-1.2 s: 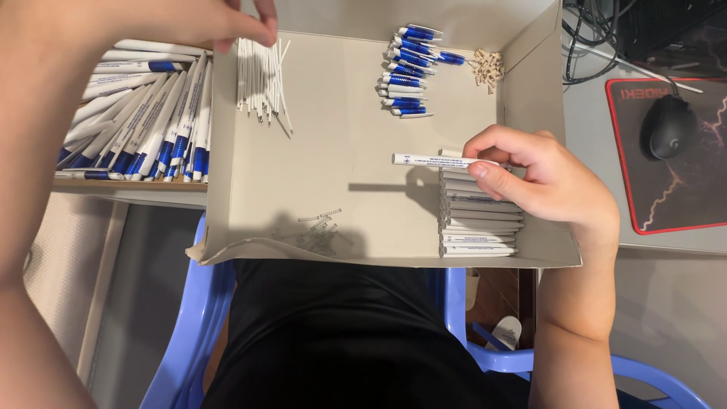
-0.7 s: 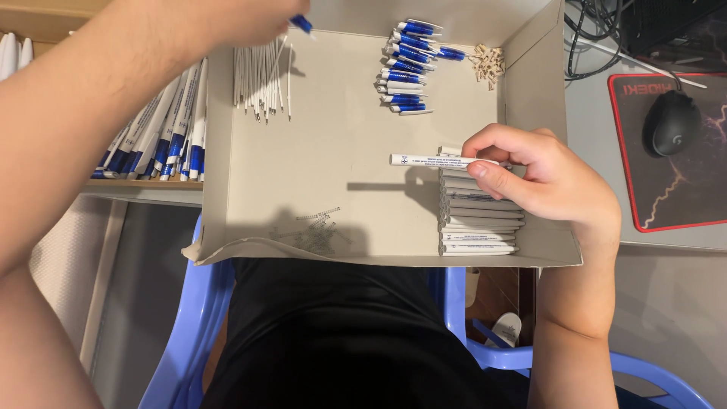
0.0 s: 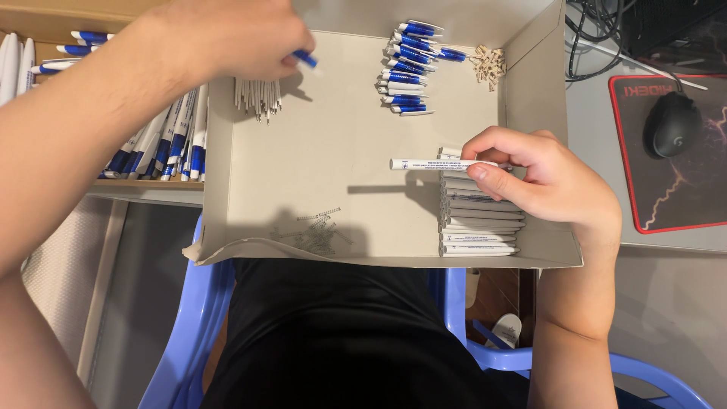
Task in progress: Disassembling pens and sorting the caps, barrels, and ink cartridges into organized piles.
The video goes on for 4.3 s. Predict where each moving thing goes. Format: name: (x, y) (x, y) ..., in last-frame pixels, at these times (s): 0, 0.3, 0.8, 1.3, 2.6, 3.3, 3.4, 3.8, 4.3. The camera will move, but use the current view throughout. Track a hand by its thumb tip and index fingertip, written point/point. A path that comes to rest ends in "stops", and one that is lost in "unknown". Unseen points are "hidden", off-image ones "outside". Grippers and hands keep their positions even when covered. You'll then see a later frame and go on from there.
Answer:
white pen barrel: (448, 165) (446, 166) (449, 170) (456, 162) (473, 196) hidden hidden hidden hidden
blue pen cap with clip: (303, 57) (363, 123) (379, 145) (330, 178) (340, 194) (400, 165) (405, 167) (401, 170) (398, 160)
left hand: (288, 64)/(272, 72) (369, 176)/(381, 153) (385, 203)/(353, 167) (313, 193)/(291, 215) (334, 218)/(299, 217) (341, 159)/(388, 131) (343, 151)/(382, 143) (346, 148)/(380, 158) (327, 133)/(342, 160)
right hand: (473, 171)/(467, 167) (470, 169)/(466, 163) (471, 169)/(469, 160) (488, 158)/(473, 155) (508, 199)/(504, 194) (454, 173)/(403, 160) (443, 160)/(390, 162) (422, 181)/(387, 172) (430, 180)/(396, 160)

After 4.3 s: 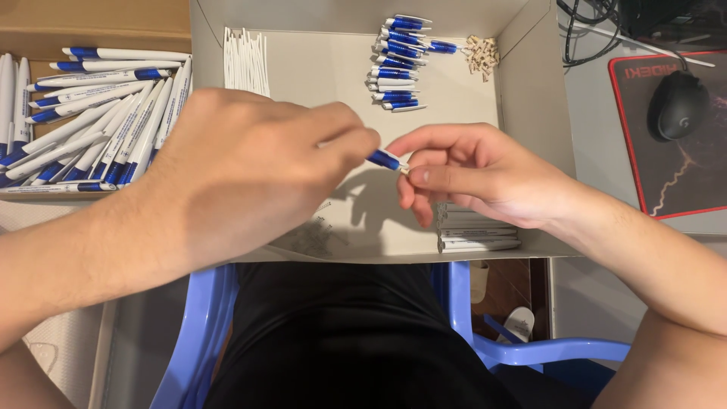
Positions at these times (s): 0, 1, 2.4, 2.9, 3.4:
blue pen cap with clip: (383, 159) (411, 20) (403, 20) stops
left hand: (309, 135)/(326, 162) (377, 17)/(374, 26) (139, 16)/(136, 12) (123, 123)/(102, 133) (134, 132)/(109, 132)
right hand: (418, 178)/(383, 159) (495, 55)/(506, 55) (493, 40)/(484, 51) (434, 157)/(433, 159) (422, 169)/(424, 172)

